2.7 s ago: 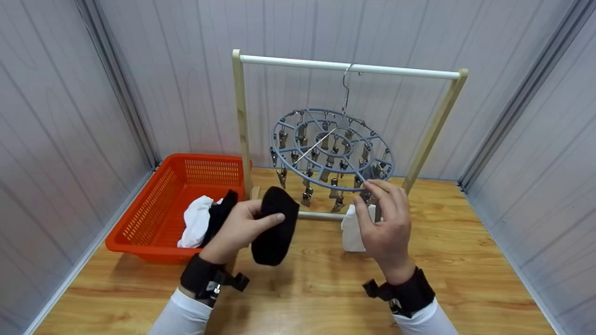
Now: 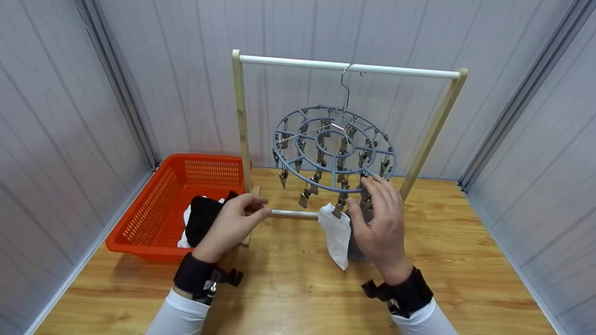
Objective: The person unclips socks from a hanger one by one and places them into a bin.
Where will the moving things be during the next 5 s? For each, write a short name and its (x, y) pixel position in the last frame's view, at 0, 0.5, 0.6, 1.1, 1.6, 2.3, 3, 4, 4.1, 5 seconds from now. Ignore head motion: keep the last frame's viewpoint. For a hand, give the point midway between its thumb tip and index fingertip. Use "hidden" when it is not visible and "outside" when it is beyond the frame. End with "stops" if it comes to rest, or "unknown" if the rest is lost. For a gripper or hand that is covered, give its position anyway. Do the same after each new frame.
white sock: (335, 235) (335, 235) (335, 235) (318, 238) (310, 241) (311, 248) (312, 248) (313, 248) (313, 249) (308, 260)
left hand: (267, 205) (294, 216) (298, 218) (307, 225) (306, 229) (309, 229) (312, 236) (311, 242) stops
right hand: (354, 188) (347, 192) (346, 193) (339, 197) (335, 200) (327, 204) (321, 203) (326, 202) stops

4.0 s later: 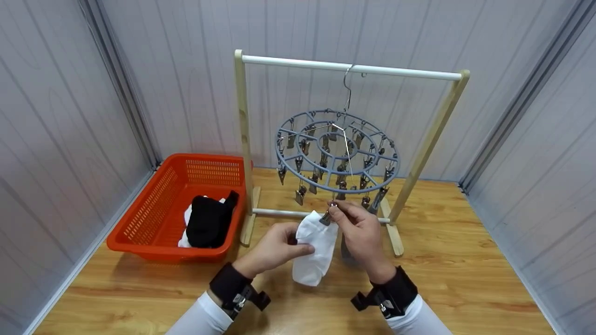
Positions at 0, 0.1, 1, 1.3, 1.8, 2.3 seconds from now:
white sock: (315, 248) (315, 250) (310, 261) (306, 263) (302, 260) (288, 250)
left hand: (312, 242) (311, 243) (307, 242) (305, 243) (302, 239) (285, 225)
right hand: (327, 203) (328, 204) (329, 204) (330, 202) (331, 204) (353, 198)

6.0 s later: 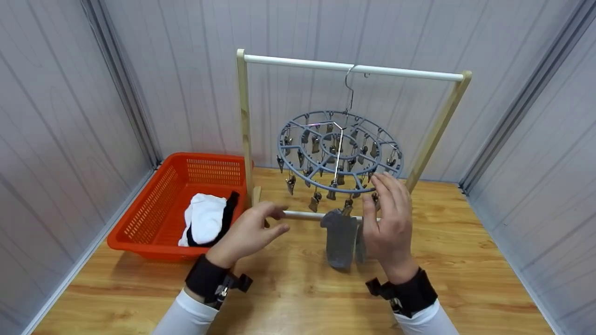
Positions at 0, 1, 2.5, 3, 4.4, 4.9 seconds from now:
grey sock: (340, 239) (340, 239) (309, 246) stops
left hand: (286, 216) (304, 221) (307, 229) (311, 232) (312, 239) (311, 239)
right hand: (366, 185) (341, 198) (335, 207) (326, 207) (329, 205) (333, 205)

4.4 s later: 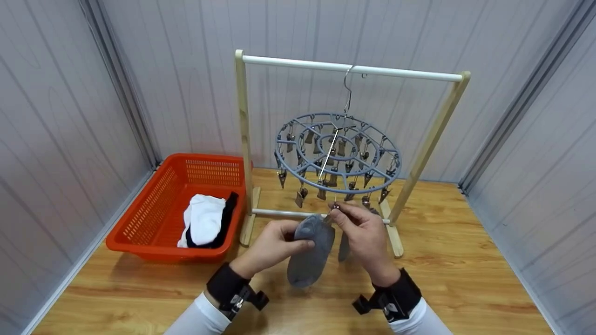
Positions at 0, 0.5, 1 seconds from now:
grey sock: (311, 250) (309, 250) (296, 242)
left hand: (311, 240) (310, 240) (296, 228)

